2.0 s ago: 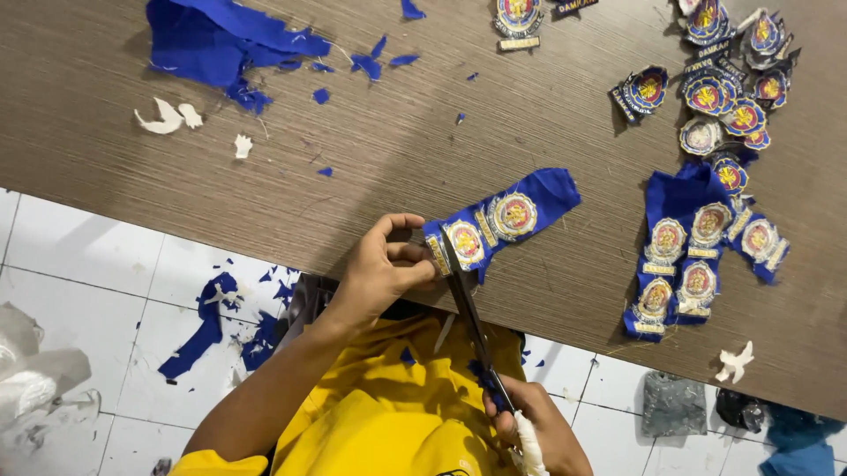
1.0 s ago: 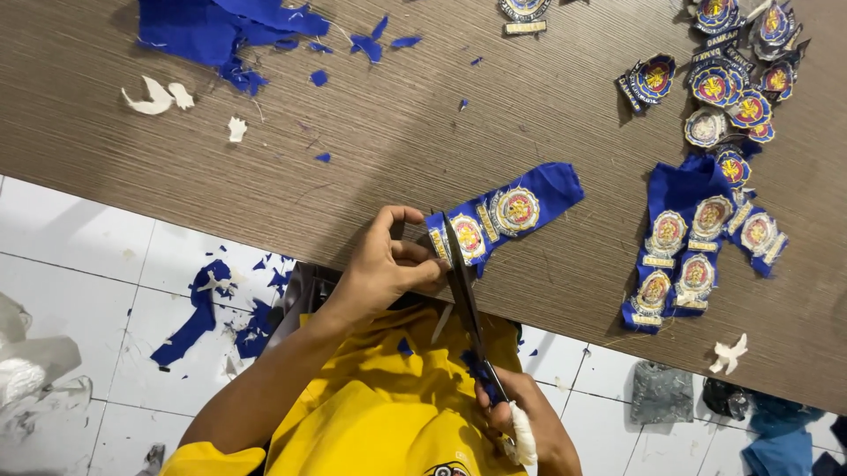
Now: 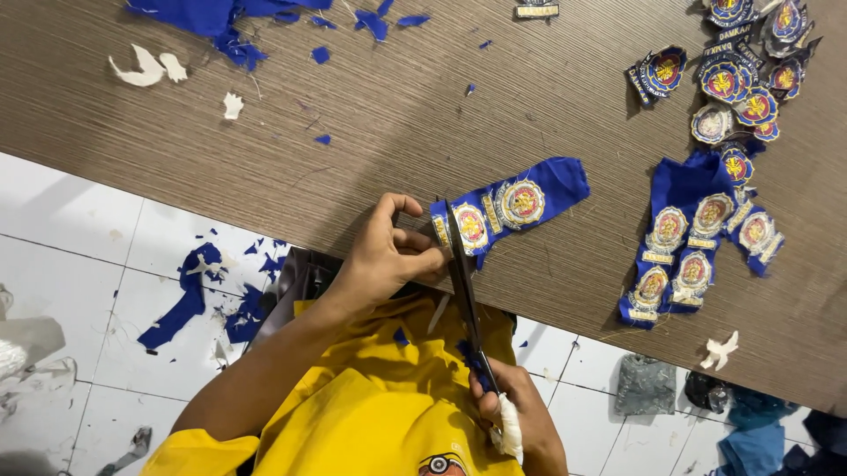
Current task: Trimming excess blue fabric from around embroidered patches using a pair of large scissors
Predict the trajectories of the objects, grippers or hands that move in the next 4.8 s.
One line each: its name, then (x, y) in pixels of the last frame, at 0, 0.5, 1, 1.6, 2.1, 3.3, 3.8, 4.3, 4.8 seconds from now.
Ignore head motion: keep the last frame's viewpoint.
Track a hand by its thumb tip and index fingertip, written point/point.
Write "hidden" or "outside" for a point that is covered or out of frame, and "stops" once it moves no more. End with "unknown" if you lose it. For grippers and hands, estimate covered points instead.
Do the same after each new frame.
large black scissors: (472, 325) (470, 326) (506, 334) (501, 336) (502, 342) (497, 340) stops
embroidered patch on short blue fabric: (466, 227) (469, 226) (460, 225) (457, 234) (447, 247) (447, 254) stops
embroidered patch on longer blue fabric: (531, 198) (534, 198) (530, 207) (514, 212) (505, 213) (510, 229) stops
left hand: (442, 257)/(421, 218) (445, 256)/(423, 222) (436, 245)/(432, 259) (465, 256)/(451, 215) (473, 255)/(465, 226) (464, 272)/(459, 190) stops
right hand: (482, 394)/(475, 399) (475, 392)/(468, 404) (520, 408)/(488, 409) (527, 424)/(487, 410) (529, 426)/(491, 416) (526, 419)/(486, 418) (522, 421)/(490, 421) (516, 418)/(493, 423) (504, 411)/(495, 420)

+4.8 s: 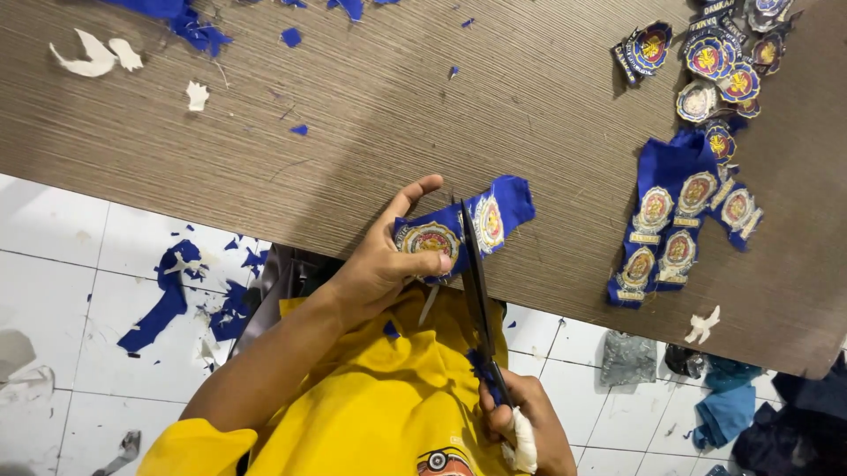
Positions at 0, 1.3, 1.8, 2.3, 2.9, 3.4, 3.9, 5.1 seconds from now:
large black scissors: (483, 328) (482, 323) (484, 321) (483, 321) (498, 319) (511, 318) (671, 268) (694, 264)
embroidered patch on short blue fabric: (429, 246) (435, 255) (436, 253) (436, 253) (441, 251) (451, 258) (485, 305) (466, 267)
embroidered patch on longer blue fabric: (498, 216) (504, 227) (508, 227) (507, 227) (519, 217) stops
left hand: (449, 264)/(440, 180) (454, 277)/(452, 193) (457, 272)/(454, 193) (455, 275)/(452, 192) (458, 273)/(460, 198) (472, 275)/(469, 220) (502, 330)/(494, 266) (484, 265)/(476, 249)
right hand: (499, 403)/(489, 410) (500, 407)/(486, 408) (503, 401)/(487, 408) (493, 394)/(488, 410) (505, 406)/(494, 406) (521, 403)/(491, 388) (518, 315)/(540, 321) (571, 303)/(584, 316)

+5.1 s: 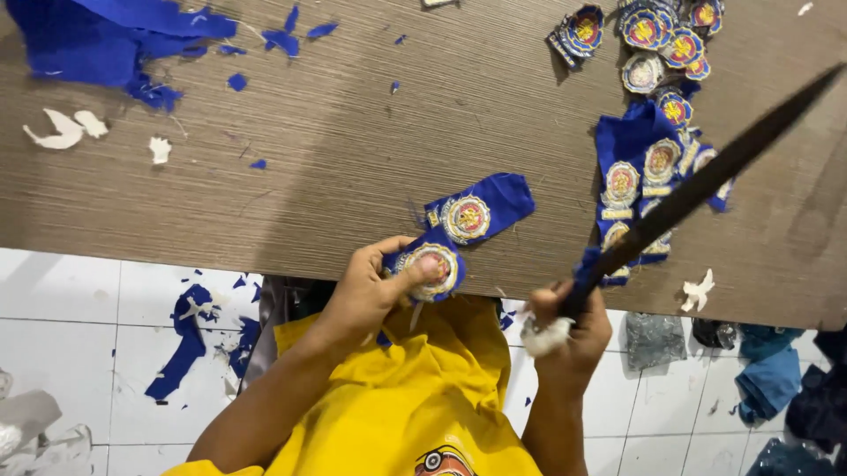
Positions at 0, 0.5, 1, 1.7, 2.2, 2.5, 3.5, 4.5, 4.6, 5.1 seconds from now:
large black scissors: (648, 231) (533, 248) (651, 223) (503, 283) (481, 291) (475, 320) (478, 338) (467, 337) (463, 335) (456, 329)
embroidered patch on short blue fabric: (429, 267) (432, 244) (438, 266) (389, 223) (399, 217) (391, 213) (416, 226) (422, 232) stops
left hand: (443, 263)/(438, 249) (444, 280)/(426, 218) (448, 297)/(443, 275) (392, 238)/(389, 256) (415, 252)/(404, 220) (395, 241)/(395, 218) (405, 251)/(380, 193) (405, 258)/(380, 214) (408, 259)/(376, 218) (408, 266)/(377, 223)
right hand: (540, 287)/(555, 298) (499, 333)/(493, 313) (533, 267)/(557, 278) (502, 359)/(487, 347) (471, 355)/(474, 358) (500, 397)/(478, 383) (520, 414)/(506, 405) (504, 411)/(488, 400) (501, 407)/(484, 397) (493, 410)/(478, 396)

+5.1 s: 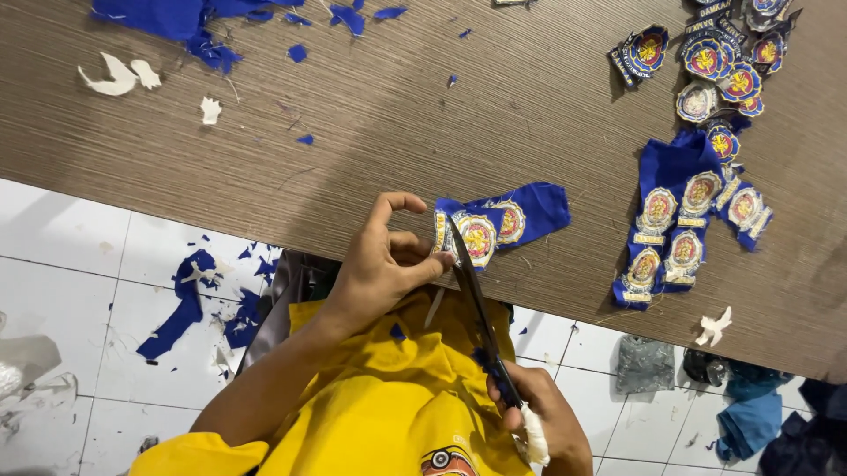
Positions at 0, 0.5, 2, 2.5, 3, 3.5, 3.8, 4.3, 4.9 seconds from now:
embroidered patch on short blue fabric: (470, 237) (471, 239) (478, 225) (464, 235) (467, 244) (465, 244) (465, 244) (472, 253) (464, 254)
left hand: (452, 262)/(424, 215) (451, 264)/(425, 218) (455, 256)/(436, 223) (468, 273)/(460, 266) (477, 283)/(475, 266) (476, 282)/(475, 268) (474, 282)/(473, 272) (485, 278)/(483, 260) (478, 275)/(477, 266)
right hand: (521, 418)/(496, 401) (524, 414)/(500, 403) (513, 412)/(483, 396) (513, 413)/(468, 392) (504, 413)/(469, 392) (499, 408)/(473, 392) (492, 401)/(473, 388) (515, 417)/(479, 394) (513, 419)/(488, 394)

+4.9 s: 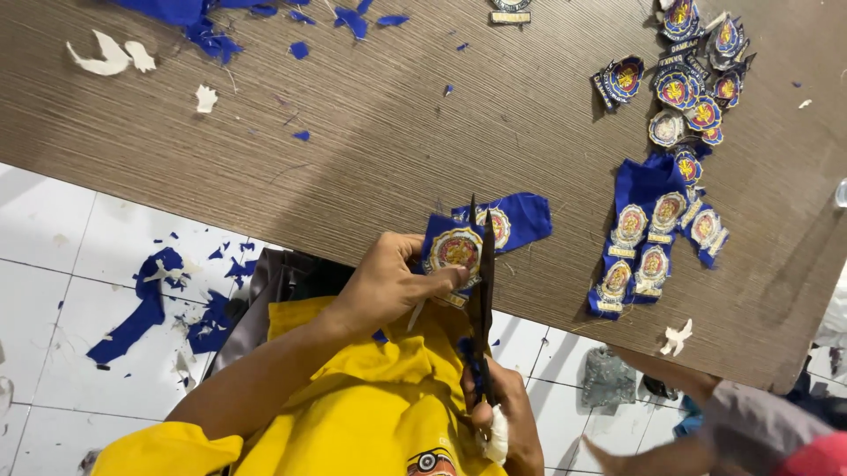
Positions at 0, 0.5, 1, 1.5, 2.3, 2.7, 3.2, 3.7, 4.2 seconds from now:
embroidered patch on short blue fabric: (454, 254) (465, 261) (462, 261) (469, 276) (475, 281) (474, 280) (462, 277) (452, 269) (454, 271)
left hand: (468, 275)/(466, 267) (479, 273)/(476, 268) (478, 272)/(473, 271) (483, 274)/(484, 267) (487, 277)/(487, 280) (484, 276)/(487, 276) (478, 276)/(479, 272) (463, 273)/(446, 274) (475, 264)/(439, 279)

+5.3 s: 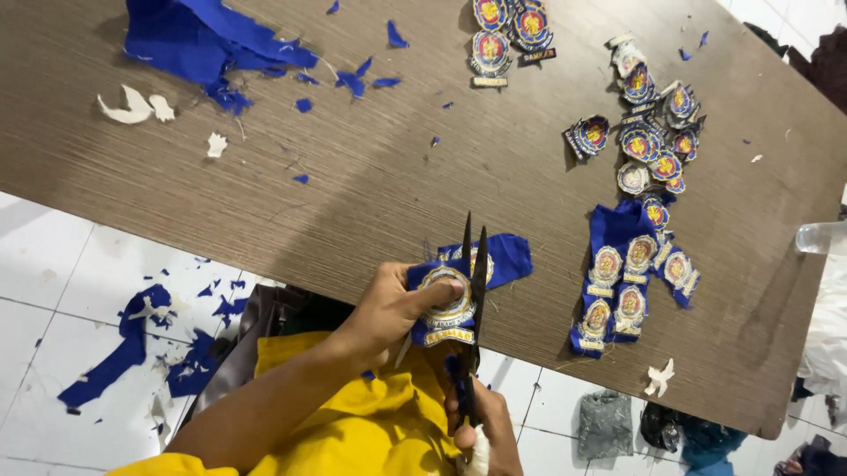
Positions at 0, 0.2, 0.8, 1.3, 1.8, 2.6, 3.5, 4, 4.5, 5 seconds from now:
embroidered patch on short blue fabric: (443, 296) (443, 294) (440, 294) (442, 300) (440, 299) (436, 268) (435, 267) (432, 270) (432, 267) (442, 273)
left hand: (462, 287)/(453, 294) (460, 283)/(444, 293) (457, 278)/(431, 302) (460, 290)/(428, 310) (459, 284)/(429, 304) (458, 279)/(445, 251) (457, 281)/(447, 268) (451, 295)/(444, 264) (452, 291)/(443, 260) (467, 284)/(458, 267)
right hand: (473, 429)/(448, 415) (467, 426)/(449, 412) (488, 435)/(451, 422) (486, 440)/(456, 426) (478, 441)/(455, 422) (468, 409)/(456, 405) (472, 404)/(452, 426) (480, 432)/(458, 431) (481, 433)/(454, 424) (480, 425)/(447, 411)

